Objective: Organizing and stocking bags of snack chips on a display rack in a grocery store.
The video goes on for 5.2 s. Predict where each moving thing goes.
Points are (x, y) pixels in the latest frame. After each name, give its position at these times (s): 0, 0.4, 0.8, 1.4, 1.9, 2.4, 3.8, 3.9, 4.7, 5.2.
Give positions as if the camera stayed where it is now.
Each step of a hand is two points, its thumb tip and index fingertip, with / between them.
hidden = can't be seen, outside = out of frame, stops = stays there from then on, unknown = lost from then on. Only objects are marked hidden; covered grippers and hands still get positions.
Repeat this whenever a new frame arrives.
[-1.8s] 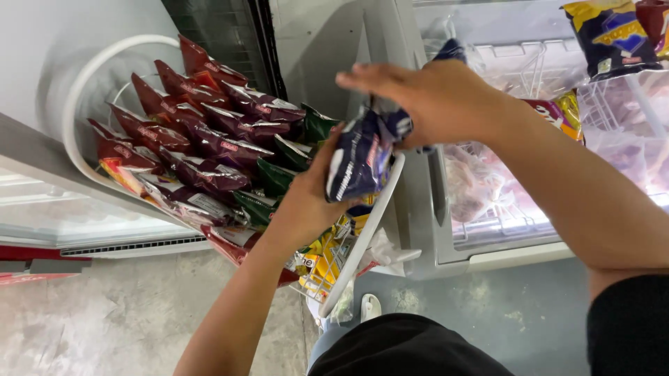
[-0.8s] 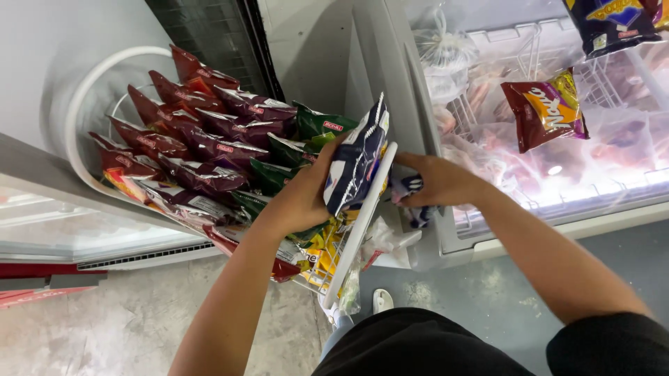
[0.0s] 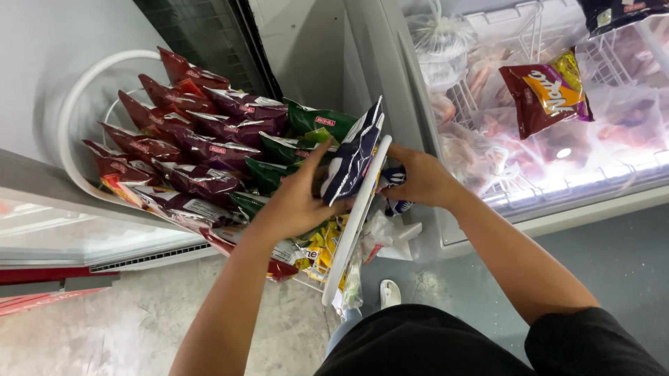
navy and yellow Piattos chip bag: (353, 159) (353, 156) (352, 161) (357, 163) (384, 148) stops
navy patterned wiping cloth: (394, 184) (392, 215) (388, 208) (434, 211) (505, 216) (602, 164) outside outside (477, 235) (428, 195)
navy and yellow Piattos chip bag: (622, 13) (622, 13) (622, 13) (622, 13) (622, 13) (622, 13) outside (598, 42) (409, 314) outside
left hand: (348, 205)/(330, 140) (341, 197)/(336, 152) (340, 202)/(333, 152) (337, 217)/(334, 153) (308, 146)/(318, 106) (569, 40)/(581, 16) outside (565, 58)/(538, 35) (396, 350)/(348, 289) outside/(313, 365)
right hand: (380, 195)/(375, 151) (387, 224)/(382, 166) (379, 207)/(380, 152) (430, 209)/(421, 180) (501, 205)/(497, 186) (610, 145)/(595, 135) outside outside (468, 274)/(455, 228) (446, 204)/(425, 180)

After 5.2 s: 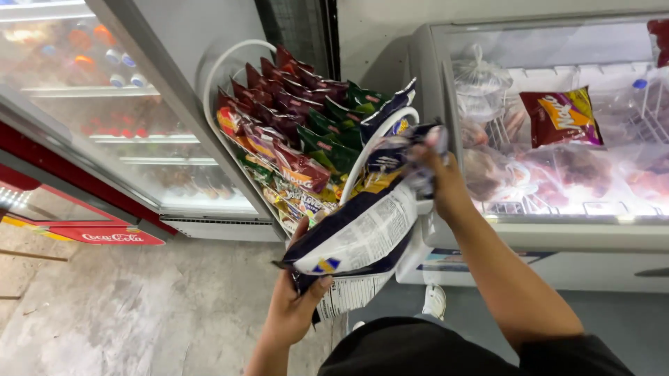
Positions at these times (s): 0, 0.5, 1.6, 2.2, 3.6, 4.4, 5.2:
navy patterned wiping cloth: (413, 157) (405, 206) (412, 232) (396, 220) (355, 227) (346, 230) (383, 185)
navy and yellow Piattos chip bag: (353, 242) (352, 274) (355, 283) (394, 269) (333, 262) (321, 263) (325, 260)
left hand: (329, 278)/(302, 229) (249, 369)/(311, 263) (315, 253)/(315, 248) (343, 297)/(330, 238) (334, 282)/(324, 234) (326, 284)/(310, 234) (318, 284)/(301, 247)
right hand: (422, 159)/(415, 150) (389, 219)/(391, 202) (419, 243)/(397, 216) (396, 232)/(375, 200) (355, 249)/(346, 204) (346, 250)/(328, 210) (386, 186)/(385, 182)

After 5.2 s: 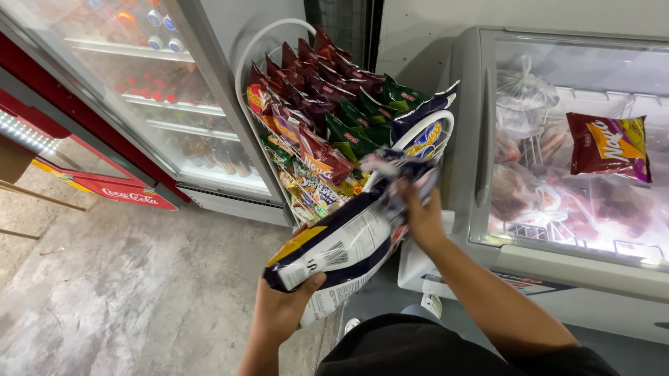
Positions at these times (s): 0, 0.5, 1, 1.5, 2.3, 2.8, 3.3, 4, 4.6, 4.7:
navy patterned wiping cloth: (402, 183) (409, 219) (382, 251) (347, 249) (379, 219) (380, 242) (385, 257) (351, 244) (359, 245) (349, 253)
navy and yellow Piattos chip bag: (334, 251) (320, 260) (341, 273) (324, 280) (328, 265) (322, 280) (341, 269) (335, 277) (331, 258) (324, 271)
left hand: (325, 274)/(312, 234) (300, 295)/(291, 266) (342, 259)/(338, 239) (316, 242)/(312, 240) (320, 242)/(317, 239) (296, 245)/(296, 244) (354, 272)/(343, 237) (343, 272)/(348, 249) (318, 246)/(318, 254) (317, 248)/(317, 239)
right hand: (406, 184)/(405, 180) (398, 230)/(408, 209) (383, 260)/(363, 229) (355, 263)/(332, 218) (383, 238)/(372, 192) (378, 251)/(359, 215) (412, 265)/(370, 238) (347, 262)/(347, 198) (363, 242)/(365, 210) (350, 275)/(344, 208)

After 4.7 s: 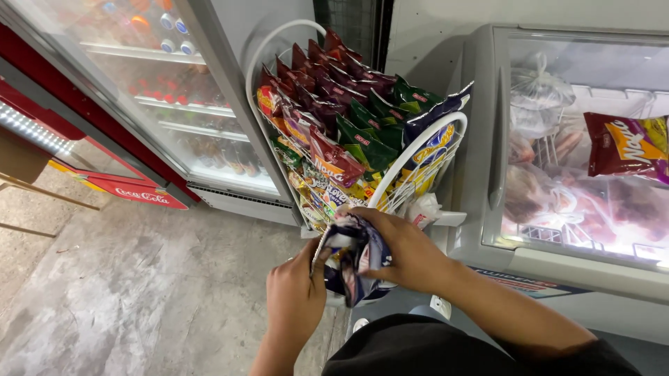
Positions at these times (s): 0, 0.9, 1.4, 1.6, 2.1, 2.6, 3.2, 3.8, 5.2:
navy patterned wiping cloth: (358, 256) (394, 245) (422, 221) (428, 214) (393, 203) (371, 207) (372, 260) (385, 224) (380, 273)
navy and yellow Piattos chip bag: (332, 274) (339, 275) (330, 263) (337, 265) (363, 283) (370, 296) (361, 297) (344, 275) (333, 285)
left hand: (326, 251)/(325, 241) (312, 274)/(306, 287) (272, 272)/(287, 287) (261, 269)/(278, 265) (355, 254)/(351, 231) (357, 259)/(351, 258) (346, 250)/(343, 241) (326, 242)/(326, 238) (316, 278)/(319, 255)
right hand: (358, 278)/(352, 210) (380, 252)/(380, 226) (401, 242)/(397, 197) (408, 224)/(410, 198) (381, 209)/(381, 173) (358, 210)/(358, 199) (372, 264)/(359, 230) (389, 237)/(370, 183) (407, 273)/(352, 256)

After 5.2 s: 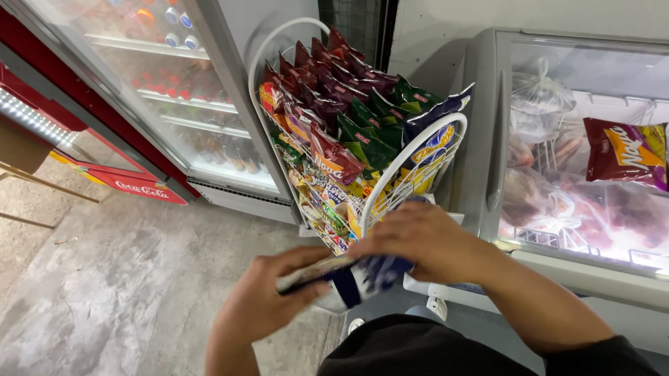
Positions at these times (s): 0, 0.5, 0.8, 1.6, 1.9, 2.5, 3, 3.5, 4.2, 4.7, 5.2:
navy patterned wiping cloth: (382, 269) (378, 221) (335, 256) (426, 179) (416, 191) (395, 217) (332, 247) (324, 264) (326, 250) (318, 238) (350, 219)
navy and yellow Piattos chip bag: (334, 280) (356, 284) (335, 253) (322, 266) (361, 264) (311, 243) (296, 212) (299, 217) (293, 225) (293, 222) (323, 238)
left hand: (318, 272)/(321, 249) (330, 295)/(329, 255) (313, 296)/(298, 261) (278, 291)/(267, 267) (297, 286)/(316, 281) (324, 263)/(307, 244) (269, 238)/(287, 225) (277, 241)/(292, 236) (274, 238)/(290, 232) (291, 243)/(300, 228) (305, 236)/(318, 230)
right hand: (409, 270)/(355, 251) (378, 232)/(346, 211) (334, 318)/(292, 279) (420, 178)/(429, 166) (397, 264)/(371, 190) (381, 219)/(399, 207) (346, 306)/(300, 279) (344, 301)/(303, 292) (338, 291)/(307, 275) (323, 291)/(301, 258) (344, 225)/(347, 202)

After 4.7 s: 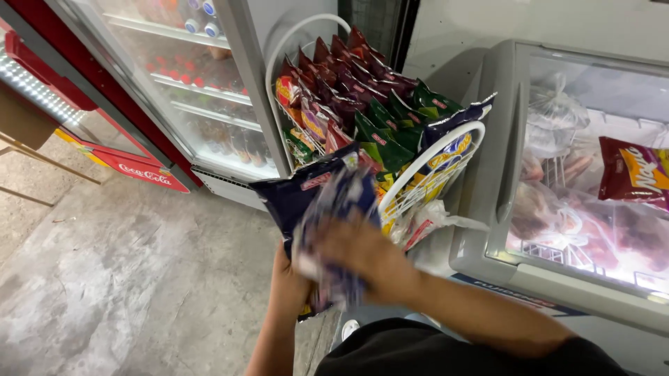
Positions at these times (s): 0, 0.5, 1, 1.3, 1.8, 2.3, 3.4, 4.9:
navy patterned wiping cloth: (334, 235) (372, 219) (373, 234) (382, 286) (370, 231) (353, 227) (439, 253) (384, 195)
navy and yellow Piattos chip bag: (308, 217) (337, 236) (336, 238) (341, 230) (361, 268) (364, 278) (355, 228) (347, 234)
left hand: (305, 238)/(314, 224) (320, 232)/(332, 228) (313, 235)/(327, 231) (316, 237)/(310, 213) (321, 250)/(332, 235) (371, 277)/(360, 251) (246, 319)/(305, 229) (349, 253)/(338, 235)
right hand: (335, 289)/(317, 253) (364, 225)/(372, 202) (369, 258)/(357, 218) (380, 255)/(353, 268) (383, 256)/(351, 226) (359, 247)/(332, 227) (431, 226)/(430, 211) (374, 208)/(372, 173)

